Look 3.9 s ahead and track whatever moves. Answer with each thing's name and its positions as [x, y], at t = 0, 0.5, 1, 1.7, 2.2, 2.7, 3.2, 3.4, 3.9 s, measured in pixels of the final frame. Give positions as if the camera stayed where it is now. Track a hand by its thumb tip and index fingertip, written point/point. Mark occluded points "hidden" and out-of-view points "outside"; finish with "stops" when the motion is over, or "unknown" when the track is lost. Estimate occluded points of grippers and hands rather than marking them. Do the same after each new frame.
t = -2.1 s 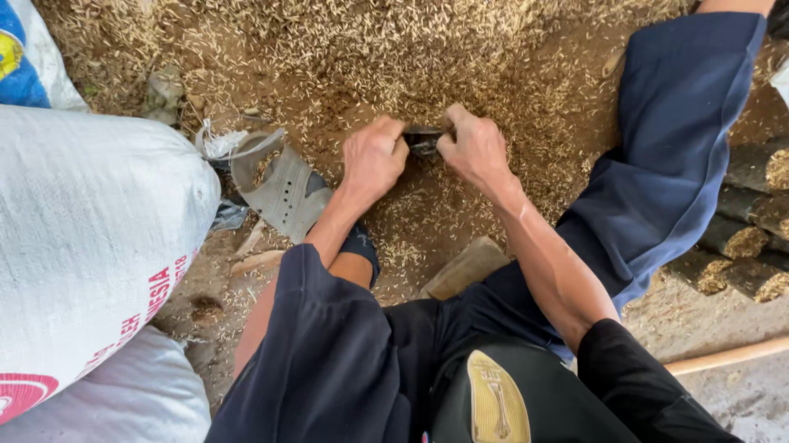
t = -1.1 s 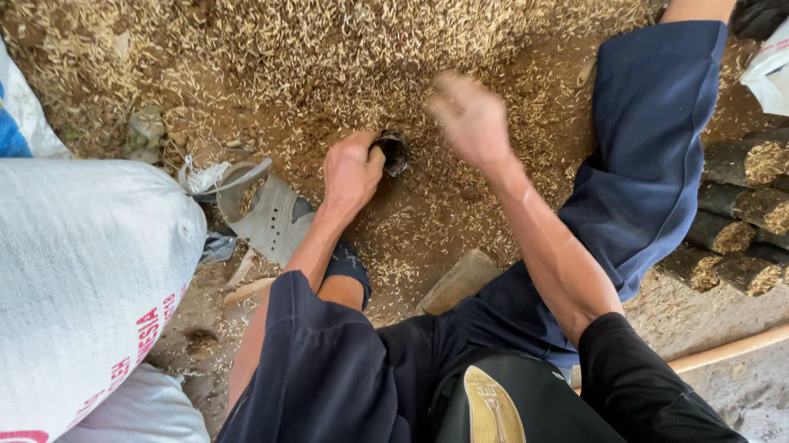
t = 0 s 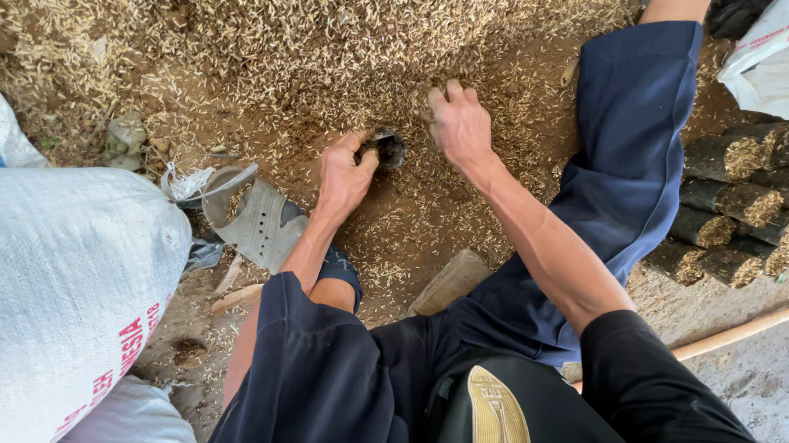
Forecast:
left hand: [371, 151]/[370, 130] [371, 150]/[370, 127] [370, 148]/[370, 131] [373, 157]/[360, 161] [367, 159]/[349, 172] [362, 158]/[349, 165] [366, 164]/[351, 174] [365, 159]/[353, 170] [364, 155]/[353, 162]
right hand: [445, 114]/[440, 97] [422, 131]/[407, 122] [390, 131]/[387, 129] [389, 138]/[386, 132] [405, 122]/[415, 91] [414, 125]/[419, 105] [440, 141]/[410, 126] [443, 144]/[425, 135] [412, 127]/[403, 119]

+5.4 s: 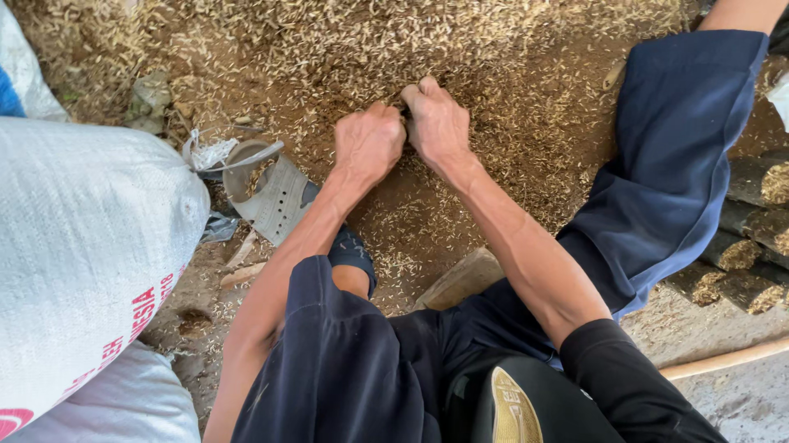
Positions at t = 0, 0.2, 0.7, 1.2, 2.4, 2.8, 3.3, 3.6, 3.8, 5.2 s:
small black plastic seedling bag: [404, 116] [410, 125] [419, 124] [410, 125] [409, 121] [407, 124] [416, 127] [418, 128] [416, 125] [418, 114]
left hand: [391, 128]/[388, 128] [391, 134]/[375, 134] [402, 116]/[390, 123] [392, 131]/[376, 136] [388, 129]/[382, 132] [384, 122]/[385, 132] [402, 141]/[378, 152] [413, 144]/[390, 162] [406, 143]/[389, 157] [394, 130]/[395, 130]
right hand: [418, 108]/[407, 97] [427, 122]/[430, 94] [499, 87]/[497, 68] [457, 144]/[459, 120] [421, 108]/[426, 96] [447, 95]/[448, 73] [459, 181]/[450, 149] [462, 147]/[457, 132] [453, 137]/[438, 121] [428, 109]/[416, 96]

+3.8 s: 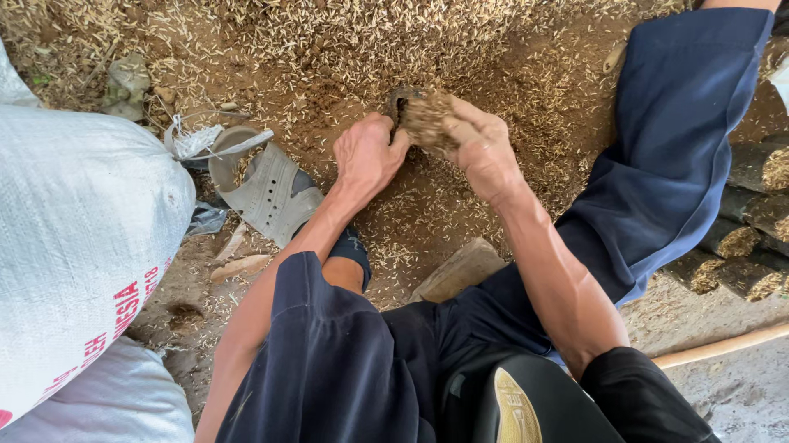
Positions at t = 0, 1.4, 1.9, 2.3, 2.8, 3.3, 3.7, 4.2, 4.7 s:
left hand: [400, 131]/[383, 146] [387, 117]/[388, 117] [389, 121]/[377, 126] [390, 117]/[383, 116] [386, 108]/[377, 105] [399, 131]/[383, 144] [381, 127]/[379, 135] [379, 116]/[376, 125] [371, 97]/[373, 94]
right hand: [448, 124]/[433, 107] [422, 96]/[410, 81] [409, 122]/[420, 87] [413, 110]/[410, 83] [431, 135]/[439, 99] [451, 149]/[441, 136] [443, 112]/[441, 88] [413, 103]/[419, 81] [467, 190]/[465, 150]

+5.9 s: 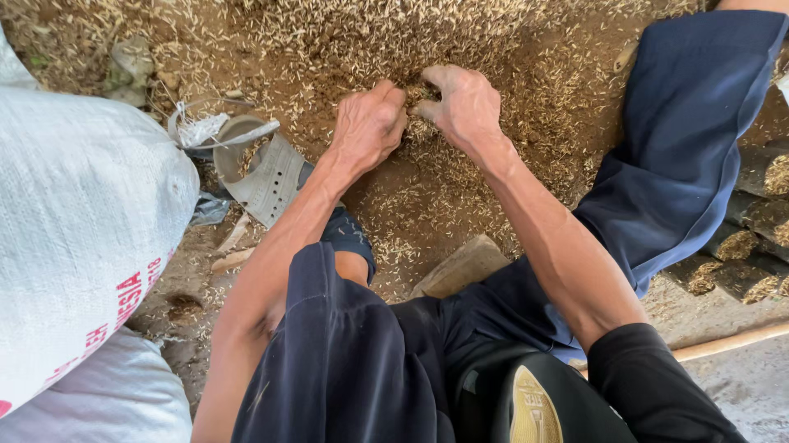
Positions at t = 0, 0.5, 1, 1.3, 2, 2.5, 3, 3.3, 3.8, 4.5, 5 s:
small black plastic seedling bag: [419, 105] [421, 111] [421, 109] [419, 117] [419, 117] [420, 116] [418, 112] [425, 113] [421, 115] [391, 101] [756, 261]
left hand: [395, 107]/[391, 114] [413, 96]/[401, 99] [412, 127]/[401, 103] [396, 121]/[389, 101] [397, 113]/[392, 110] [408, 117]/[400, 103] [410, 134]/[392, 82] [418, 129]/[402, 84] [393, 127]/[393, 107] [345, 134]/[342, 93] [558, 116]/[637, 56]
right hand: [416, 107]/[424, 76] [433, 103]/[438, 74] [440, 120]/[435, 83] [461, 94]/[431, 68] [460, 133]/[452, 116] [430, 118]/[437, 91] [437, 177]/[445, 148] [455, 158]/[452, 139] [405, 181]/[419, 124] [402, 94]/[381, 83] [740, 250]/[767, 241]

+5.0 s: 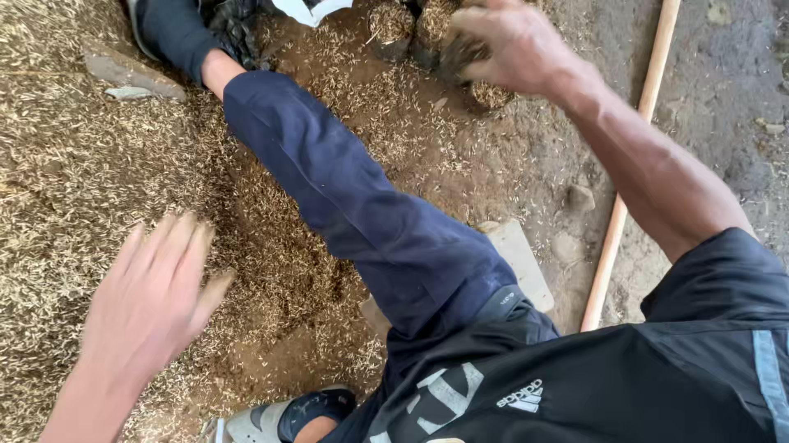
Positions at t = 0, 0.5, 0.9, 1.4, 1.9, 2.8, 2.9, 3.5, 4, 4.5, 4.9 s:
small black plastic seedling bag: [466, 58] [462, 64] [468, 55] [470, 46] [470, 53] [493, 40] [493, 40] hidden hidden hidden hidden
small black plastic seedling bag: hidden hidden hidden hidden hidden [261, 3] [270, 2] [226, 250] [294, 308] stops
left hand: [223, 284]/[194, 232] [453, 98]/[424, 81] [476, 91]/[448, 74] [469, 82]/[447, 70] [478, 93]/[449, 72] outside outside [250, 318]/[217, 306] [285, 323]/[269, 316] [294, 318]/[284, 313] [286, 325]/[281, 316]
right hand: [456, 67]/[451, 43] [468, 78]/[454, 30] [469, 78]/[470, 31] [488, 90]/[469, 53] [480, 93]/[468, 55] outside outside [250, 237]/[246, 242] [284, 296]/[299, 296] [297, 308]/[297, 304] [294, 296]/[298, 301]

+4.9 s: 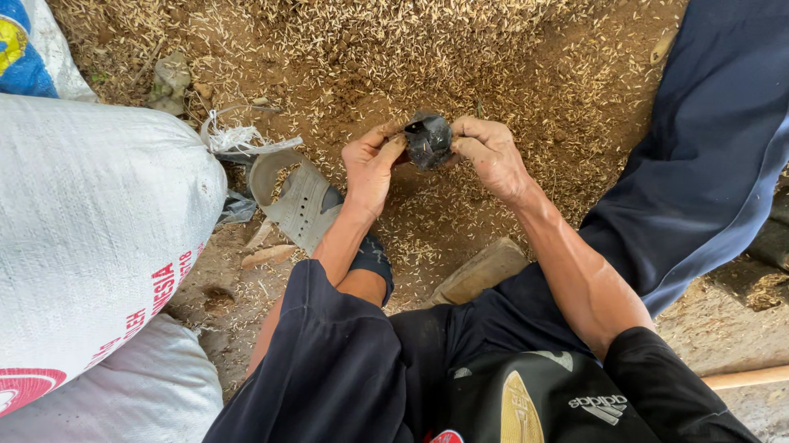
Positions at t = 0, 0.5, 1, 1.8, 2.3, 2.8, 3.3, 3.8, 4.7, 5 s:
small black plastic seedling bag: [428, 139] [424, 138] [426, 152] [365, 128] [364, 119] [416, 120] [428, 125] [418, 128] [425, 128] [418, 120]
left hand: [401, 138]/[407, 125] [417, 144]/[410, 120] [412, 156]/[414, 131] [353, 123]/[349, 116] [352, 124]/[352, 114] [406, 124]/[401, 122] [409, 130]/[418, 103] [394, 122]/[388, 112] [404, 109]/[403, 75] [414, 147]/[424, 123]
right hand: [457, 144]/[450, 150] [457, 129]/[464, 124] [441, 147]/[433, 139] [599, 155]/[616, 152] [398, 136]/[402, 98] [465, 123]/[458, 114] [434, 129]/[429, 88] [522, 17]/outside [486, 57]/[504, 15] [497, 94]/[499, 73]

